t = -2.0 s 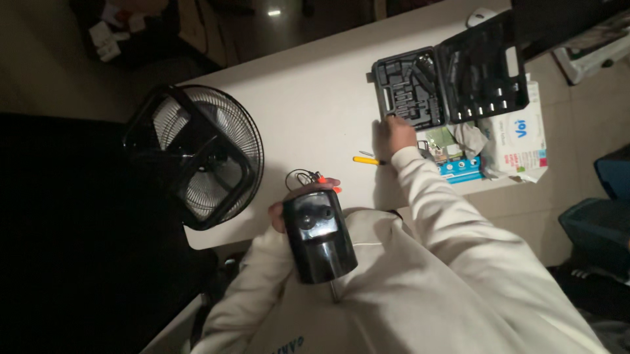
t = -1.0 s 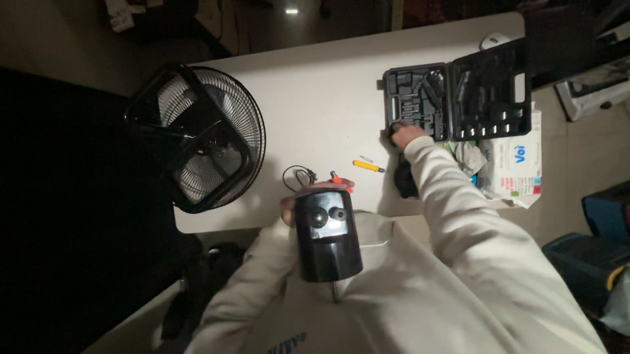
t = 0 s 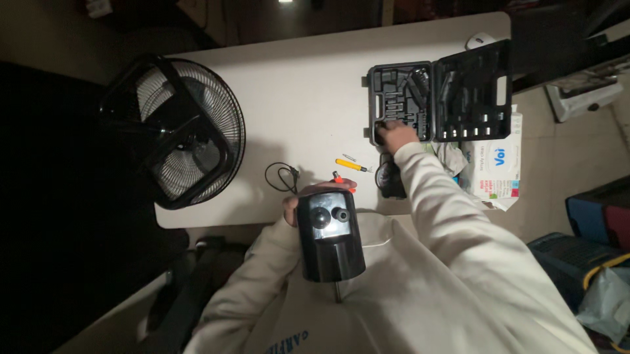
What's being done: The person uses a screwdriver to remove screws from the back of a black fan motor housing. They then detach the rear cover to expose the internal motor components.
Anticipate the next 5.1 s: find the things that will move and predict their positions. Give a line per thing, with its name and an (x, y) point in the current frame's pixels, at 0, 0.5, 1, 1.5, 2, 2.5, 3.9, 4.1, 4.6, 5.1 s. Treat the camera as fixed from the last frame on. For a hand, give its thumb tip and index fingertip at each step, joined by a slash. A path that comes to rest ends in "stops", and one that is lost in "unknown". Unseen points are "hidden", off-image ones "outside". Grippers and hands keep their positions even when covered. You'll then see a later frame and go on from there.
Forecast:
black fan motor housing: (331, 236) (324, 238) (333, 247) (333, 262) (333, 259) (335, 261) (324, 263) (324, 266) (327, 267) (330, 263)
orange flexible screwdriver shaft: (345, 184) (337, 183) (352, 192) (359, 206) (356, 202) (360, 205) (425, 227) (441, 268) (494, 283) (491, 280)
short metal bit adapter: hidden hidden (357, 162) (360, 171) (353, 178) (356, 177) (376, 201) (378, 256) (368, 275) (368, 261)
left hand: (294, 199)/(347, 192) (286, 199)/(340, 189) (294, 210)/(357, 193) (291, 222)/(362, 203) (287, 220)/(359, 200) (292, 224)/(364, 202) (272, 231)/(347, 200) (270, 235)/(348, 201) (276, 235)/(351, 202) (286, 234)/(351, 201)
right hand: (384, 133)/(378, 128) (371, 125)/(373, 123) (363, 151)/(360, 153) (365, 159)/(363, 161) (378, 148)/(363, 149) (367, 145)/(361, 127) (407, 216)/(388, 192) (414, 276)/(415, 260) (412, 293)/(385, 284) (411, 293)/(389, 272)

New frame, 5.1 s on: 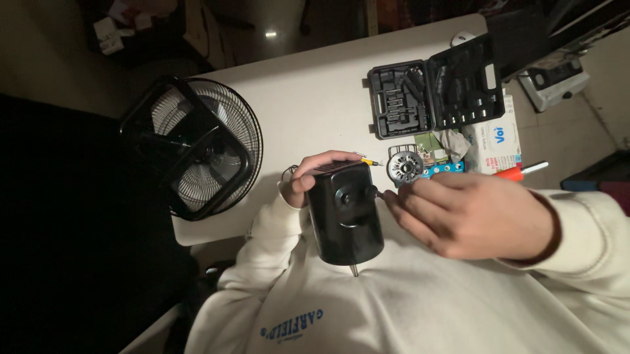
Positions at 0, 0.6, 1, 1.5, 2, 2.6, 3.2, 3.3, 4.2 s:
black fan motor housing: (345, 213) (342, 209) (331, 204) (324, 186) (321, 182) (323, 186) (341, 197) (341, 199) (348, 203)
orange flexible screwdriver shaft: (492, 180) (436, 165) (396, 139) (376, 164) (377, 162) (379, 159) (386, 155) (385, 156) (354, 140)
short metal bit adapter: (381, 195) (376, 144) (374, 126) (376, 125) (360, 134) (360, 134) (360, 134) (360, 134) hidden
long thin screwdriver bit: (359, 152) (359, 152) (359, 152) (359, 152) (359, 152) (386, 131) (399, 114) (402, 116) (398, 91)
left hand: (304, 182)/(358, 161) (298, 176)/(354, 157) (282, 172)/(338, 154) (268, 161)/(329, 146) (268, 153)/(328, 141) (268, 157)/(330, 141) (294, 164)/(354, 147) (293, 164)/(352, 149) (327, 156)/(361, 154)
right hand: (424, 213)/(402, 196) (442, 166)/(423, 158) (380, 124)/(377, 129) (372, 115)/(364, 120) (376, 138)/(378, 137) (389, 117)/(385, 122) (408, 119)/(401, 120) (407, 124)/(400, 125) (397, 94)/(359, 100)

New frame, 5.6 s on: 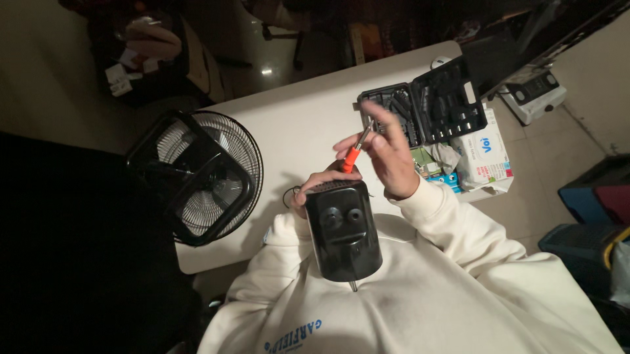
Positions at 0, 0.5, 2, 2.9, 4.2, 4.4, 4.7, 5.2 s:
black fan motor housing: (344, 231) (344, 233) (345, 231) (322, 236) (348, 226) stops
orange flexible screwdriver shaft: (348, 169) (348, 171) (347, 171) (321, 185) (359, 172) (361, 176) (364, 177) (355, 173)
short metal bit adapter: hidden hidden hidden (351, 160) (388, 146) (383, 150) (382, 153) (377, 152)
long thin screwdriver bit: (369, 125) (373, 140) (362, 146) hidden (399, 142) (394, 144) hidden hidden
left hand: (294, 197)/(355, 181) (297, 200)/(358, 183) (301, 194)/(358, 184) (279, 207)/(328, 197) (322, 184)/(365, 184) (323, 182)/(367, 188) (316, 189)/(369, 190) (314, 184)/(362, 187)
right hand: (379, 142)/(362, 112) (377, 137)/(374, 128) (362, 138)/(367, 129) (353, 151)/(355, 153) (410, 140)/(407, 135) (409, 143)/(401, 137) (396, 143)/(389, 140) (386, 147)/(396, 140)

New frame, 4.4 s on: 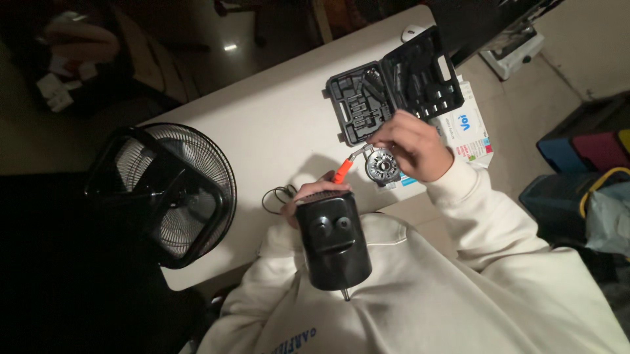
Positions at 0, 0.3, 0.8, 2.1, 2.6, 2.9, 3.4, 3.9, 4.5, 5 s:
black fan motor housing: (334, 241) (334, 242) (330, 240) (326, 236) (328, 244) (329, 245) (329, 249) (316, 257) (314, 269) (316, 266)
orange flexible screwdriver shaft: (339, 180) (341, 182) (331, 179) (323, 174) (327, 181) (324, 183) (324, 184) (404, 179) (445, 217) (443, 214)
short metal bit adapter: (358, 152) (357, 154) (352, 154) (339, 143) (346, 150) (339, 150) (339, 153) (370, 178) hidden hidden
long thin screwdriver bit: (369, 146) hidden hidden (349, 124) (358, 129) (347, 135) (349, 133) (346, 178) (341, 256) (342, 242)
left hand: (298, 197)/(347, 189) (291, 206)/(349, 192) (287, 200)/(342, 189) (276, 202)/(334, 184) (276, 212)/(337, 191) (277, 216)/(337, 193) (275, 218)/(336, 193) (254, 241)/(317, 199) (253, 261)/(311, 207) (266, 257)/(315, 205)
right hand: (385, 142)/(375, 139) (371, 145)/(362, 144) (361, 151)/(370, 142) (362, 93)/(354, 79) (360, 127)/(356, 118) (348, 132)/(352, 123) (336, 163)/(330, 164) (383, 182)/(371, 165) (393, 253)/(360, 247) (389, 253)/(360, 236)

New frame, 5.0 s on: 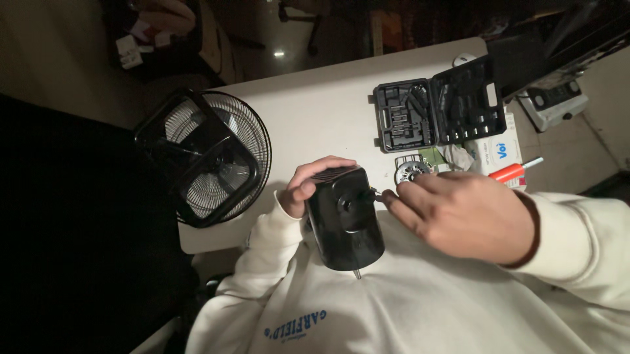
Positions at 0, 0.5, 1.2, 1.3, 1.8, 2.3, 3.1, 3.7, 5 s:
black fan motor housing: (345, 218) (347, 221) (337, 190) (335, 187) (330, 190) (333, 192) (333, 186) (328, 183) (335, 188)
orange flexible screwdriver shaft: (487, 181) (479, 171) (417, 173) (439, 199) (445, 200) (452, 201) (453, 166) (437, 123) (418, 173)
short metal bit adapter: hidden hidden hidden hidden hidden hidden (379, 163) (383, 156) (392, 170)
long thin screwdriver bit: (378, 196) (377, 186) (377, 175) (374, 170) (374, 173) (372, 174) (367, 165) (371, 160) (378, 171)
left hand: (306, 188)/(353, 168) (317, 200)/(354, 170) (350, 220)/(337, 158) (347, 215)/(333, 157) (346, 220)/(326, 159) (354, 222)/(327, 162) (336, 203)/(315, 145) (349, 208)/(317, 154) (356, 218)/(328, 158)
right hand: (423, 214)/(397, 193) (410, 200)/(403, 194) (386, 175)/(391, 190) (381, 171)/(383, 189) (395, 177)/(386, 161) (383, 176)/(377, 190) (419, 169)/(408, 158) (415, 139)/(404, 121) (392, 177)/(398, 169)

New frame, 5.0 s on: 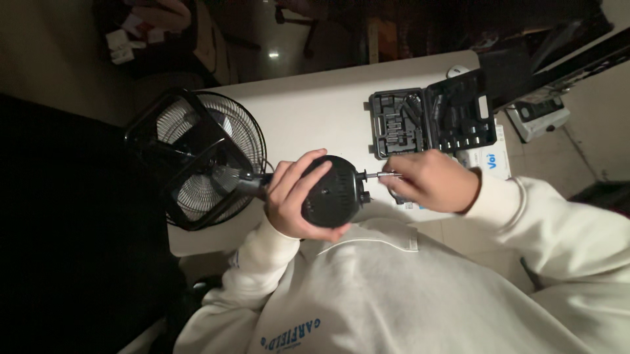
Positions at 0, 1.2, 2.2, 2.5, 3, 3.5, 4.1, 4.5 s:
black fan motor housing: (331, 192) (334, 189) (337, 184) (338, 192) (337, 201) (337, 203) (342, 206) (345, 206)
orange flexible screwdriver shaft: (411, 178) hidden (456, 210) hidden hidden hidden hidden hidden
left hand: (351, 222)/(325, 162) (348, 217)/(330, 160) (303, 178)/(312, 155) (318, 215)/(300, 189) (315, 235)/(312, 209) (314, 237)/(308, 151) (318, 235)/(316, 160) (318, 238)/(320, 159)
right hand: (386, 182)/(392, 175) (380, 184)/(384, 180) (385, 178)/(384, 176) (393, 188)/(391, 178) (394, 182)/(384, 168) (391, 188)/(385, 175) (388, 188)/(383, 185) (406, 185)/(390, 167)

